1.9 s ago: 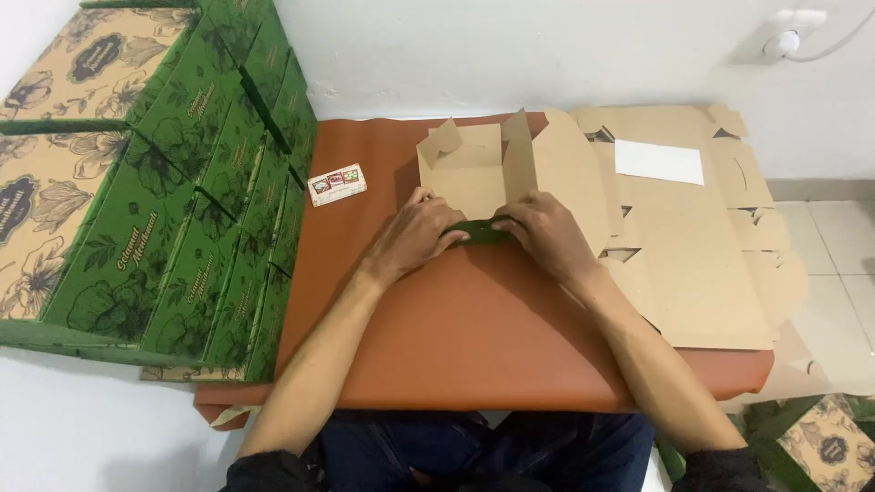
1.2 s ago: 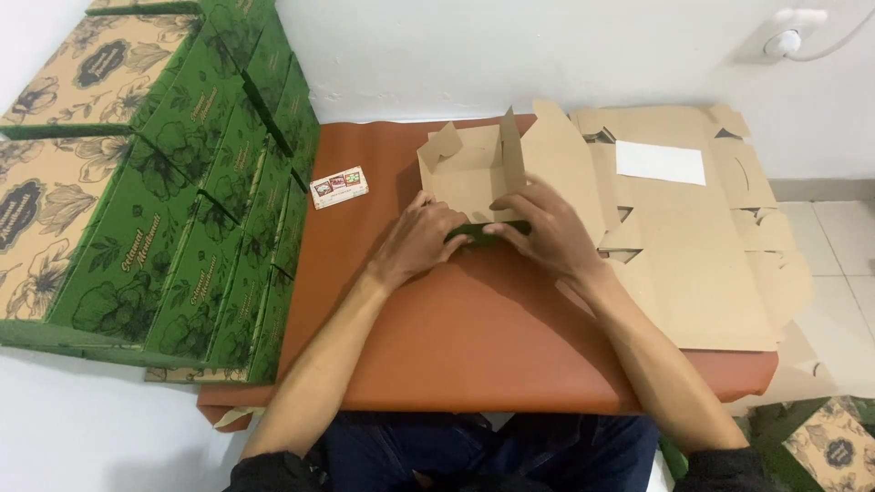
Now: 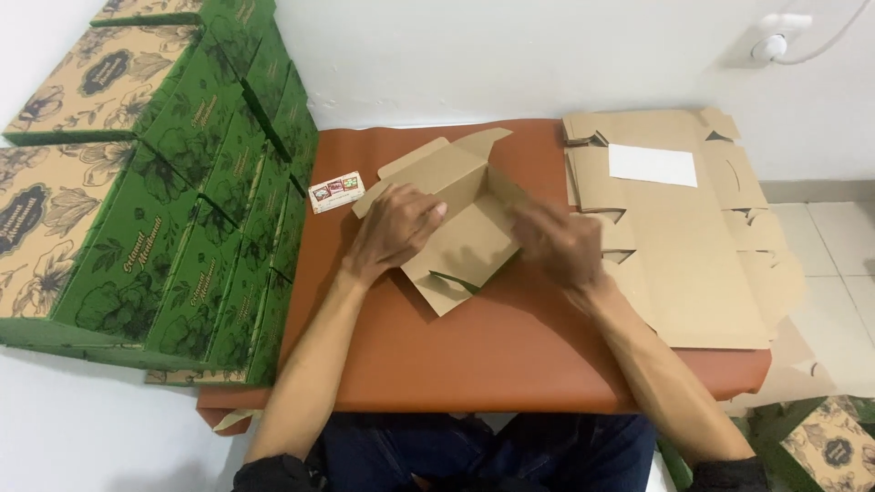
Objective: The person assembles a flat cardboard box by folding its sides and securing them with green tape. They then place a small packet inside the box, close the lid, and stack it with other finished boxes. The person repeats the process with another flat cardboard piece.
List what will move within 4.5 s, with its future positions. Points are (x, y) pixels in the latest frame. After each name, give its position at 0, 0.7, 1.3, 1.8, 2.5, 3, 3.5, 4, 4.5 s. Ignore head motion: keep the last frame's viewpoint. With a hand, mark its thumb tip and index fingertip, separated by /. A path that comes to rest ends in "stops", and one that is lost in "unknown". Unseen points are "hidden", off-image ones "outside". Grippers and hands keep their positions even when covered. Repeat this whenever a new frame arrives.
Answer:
green and kraft folding box: (455, 225) (459, 202) (456, 192) (455, 188) stops
left hand: (445, 205)/(433, 223) (457, 287)/(458, 242) (444, 242)/(441, 248) (442, 225)/(441, 231) (446, 221)/(458, 204) (434, 216)/(460, 197) (399, 240)/(445, 222) (437, 206)/(438, 205) (447, 209)/(446, 210)
right hand: (515, 214)/(512, 209) (508, 221)/(517, 226) (537, 217)/(521, 225) (544, 218)/(515, 220) (502, 215)/(512, 216) (490, 216)/(502, 211) (483, 223)/(491, 208) (486, 209)/(490, 202) (483, 216)/(487, 211)

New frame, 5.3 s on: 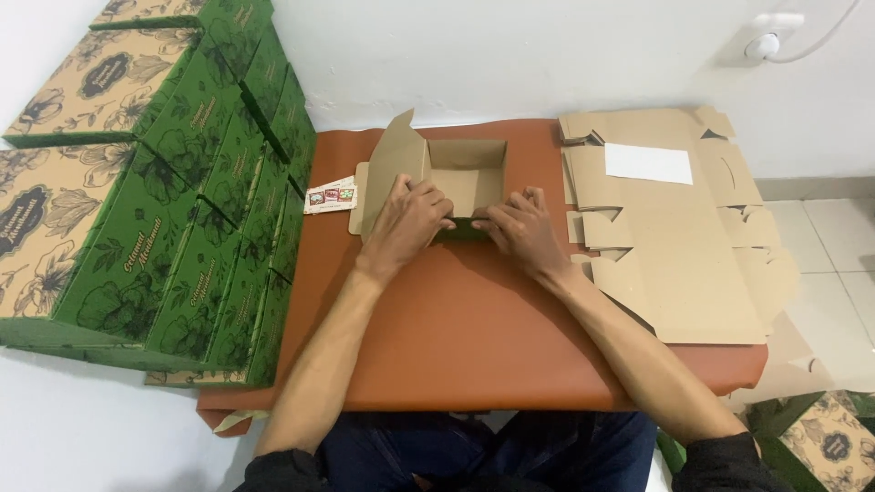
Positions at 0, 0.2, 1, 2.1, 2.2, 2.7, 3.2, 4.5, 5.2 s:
green and kraft folding box: (454, 187) (455, 191) (468, 205) (472, 207) stops
small printed packet: (330, 197) (330, 197) (330, 197) (450, 178) (453, 182) (466, 216) (455, 222) (470, 196) (452, 193)
left hand: (451, 222)/(446, 215) (449, 226)/(444, 227) (389, 201)/(418, 165) (460, 200)/(454, 160) (466, 206)/(460, 164) (469, 203)/(479, 180) (457, 196)/(455, 169) (449, 186)/(453, 171) (438, 181)/(444, 162)
right hand: (476, 219)/(483, 217) (489, 205)/(488, 194) (516, 193)/(512, 160) (514, 196)/(506, 184) (513, 196)/(505, 187) (492, 209)/(496, 187) (489, 214)/(487, 201) (511, 189)/(508, 180) (514, 187)/(514, 166)

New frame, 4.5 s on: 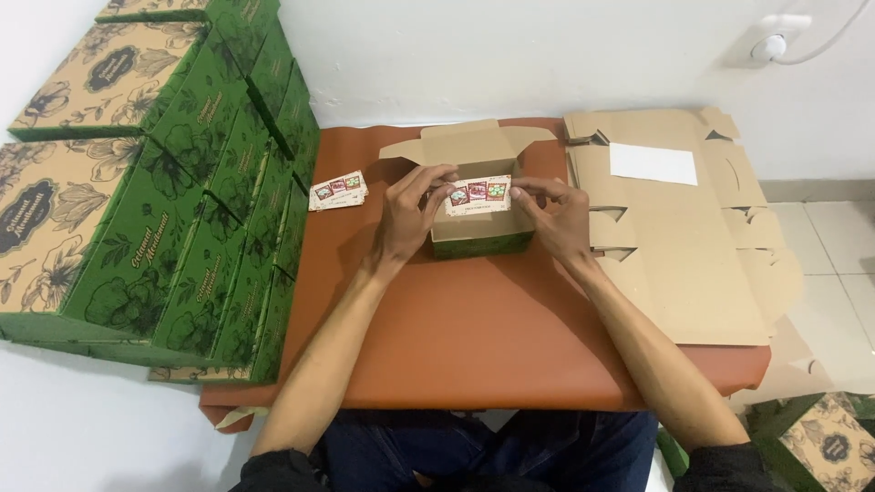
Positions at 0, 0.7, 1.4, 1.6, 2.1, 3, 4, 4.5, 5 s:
green and kraft folding box: (480, 219) (480, 219) (468, 205) (474, 211) (482, 213) (491, 209) stops
small printed packet: (479, 195) (462, 193) (471, 232) (471, 232) (471, 232) (471, 232) (471, 232) (471, 232) hidden
left hand: (454, 185)/(459, 170) (443, 180)/(449, 160) (426, 189)/(408, 138) (424, 203)/(401, 127) (407, 174)/(371, 131) (435, 186)/(434, 156) (440, 206)/(442, 171) (443, 198)/(443, 167) (456, 243)/(462, 178)
right hand: (515, 188)/(512, 179) (519, 186)/(519, 165) (522, 191)/(537, 149) (539, 186)/(547, 141) (549, 171)/(607, 127) (544, 188)/(560, 141) (546, 207)/(537, 165) (544, 202)/(536, 163) (527, 213)/(525, 178)

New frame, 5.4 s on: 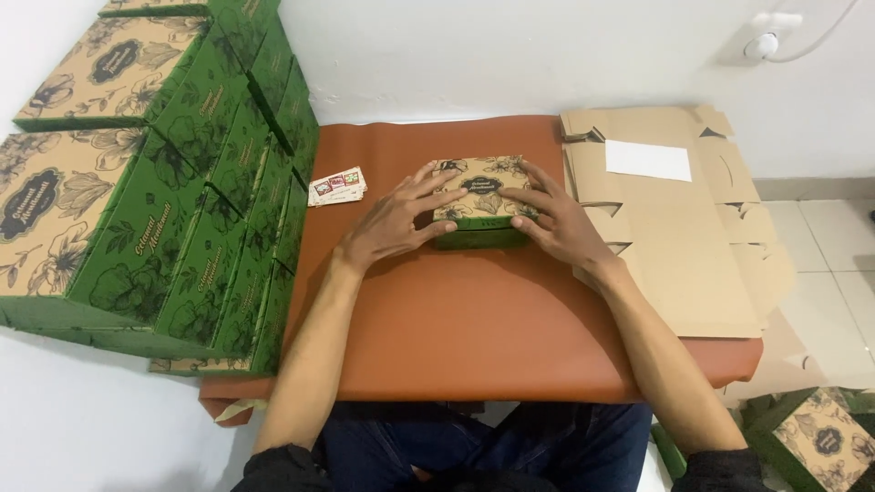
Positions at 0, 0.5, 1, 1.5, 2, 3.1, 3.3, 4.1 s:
green and kraft folding box: (481, 201) (482, 201) (481, 200) (481, 202) (480, 202) (106, 184) outside outside
left hand: (459, 225)/(469, 193) (452, 215)/(467, 196) (458, 231)/(468, 203) (453, 252)/(461, 182) (463, 258)/(459, 166) unknown
right hand: (511, 220)/(498, 193) (509, 226)/(497, 198) (506, 217)/(495, 200) (501, 226)/(496, 201) (502, 223)/(498, 198) (501, 227)/(511, 181) (502, 226)/(510, 183) (364, 281)/(363, 218)

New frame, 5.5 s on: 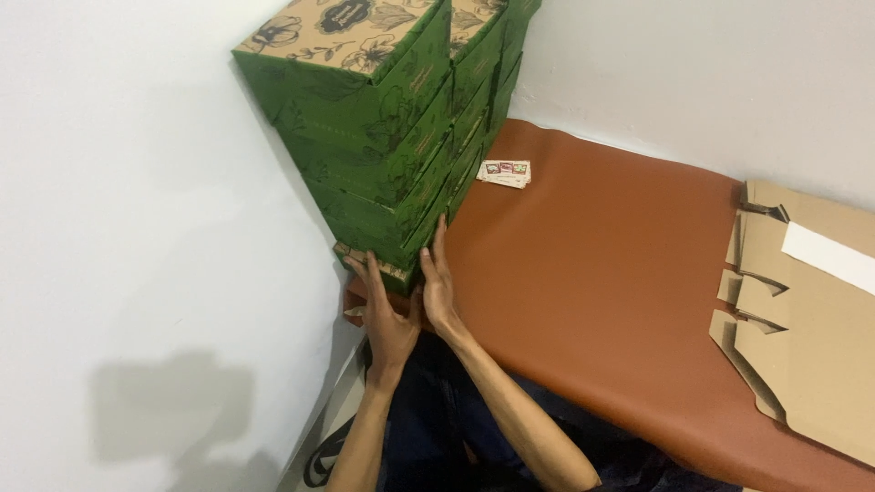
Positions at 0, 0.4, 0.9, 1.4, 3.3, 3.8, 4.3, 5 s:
stack of green floral boxes: (376, 184) (377, 195) (374, 194) (380, 203) hidden hidden hidden hidden
left hand: (417, 287)/(366, 250) (416, 311)/(360, 268) (421, 301)/(340, 272) (399, 313)/(339, 277) unknown
right hand: (425, 246)/(445, 215) (416, 262)/(434, 230) (432, 234)/(452, 203) (464, 219)/(457, 200) unknown

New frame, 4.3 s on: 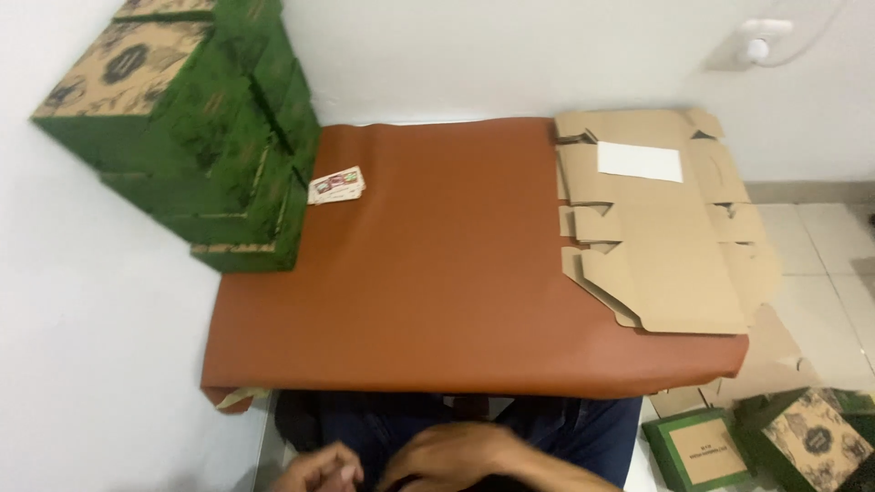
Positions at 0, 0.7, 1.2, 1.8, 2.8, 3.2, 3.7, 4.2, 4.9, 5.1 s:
white paper strip: (640, 161) (640, 161) (626, 158) (814, 387) hidden hidden hidden hidden hidden hidden
flat cardboard box blank: (662, 223) (652, 220) (657, 222) (642, 212) (475, 215) (472, 218) (469, 217) (469, 216) (474, 212) (477, 209)
left hand: (353, 467)/(356, 479) (569, 198)/(560, 184) (592, 197)/(563, 175) (571, 170)/(564, 166) (412, 193)/(398, 168) (438, 209)/(418, 186) (436, 207)/(416, 186) (418, 199)/(410, 210) (439, 268)/(439, 226) (456, 280)/(456, 246)
right hand: outside/(381, 491) (716, 181)/(739, 172) (647, 175)/(644, 167) (823, 392)/(846, 419) (594, 236)/(591, 212) (524, 282)/(542, 243) (497, 295)/(479, 279) (493, 282)/(486, 278) (486, 252)/(492, 255) (484, 249)/(492, 253)

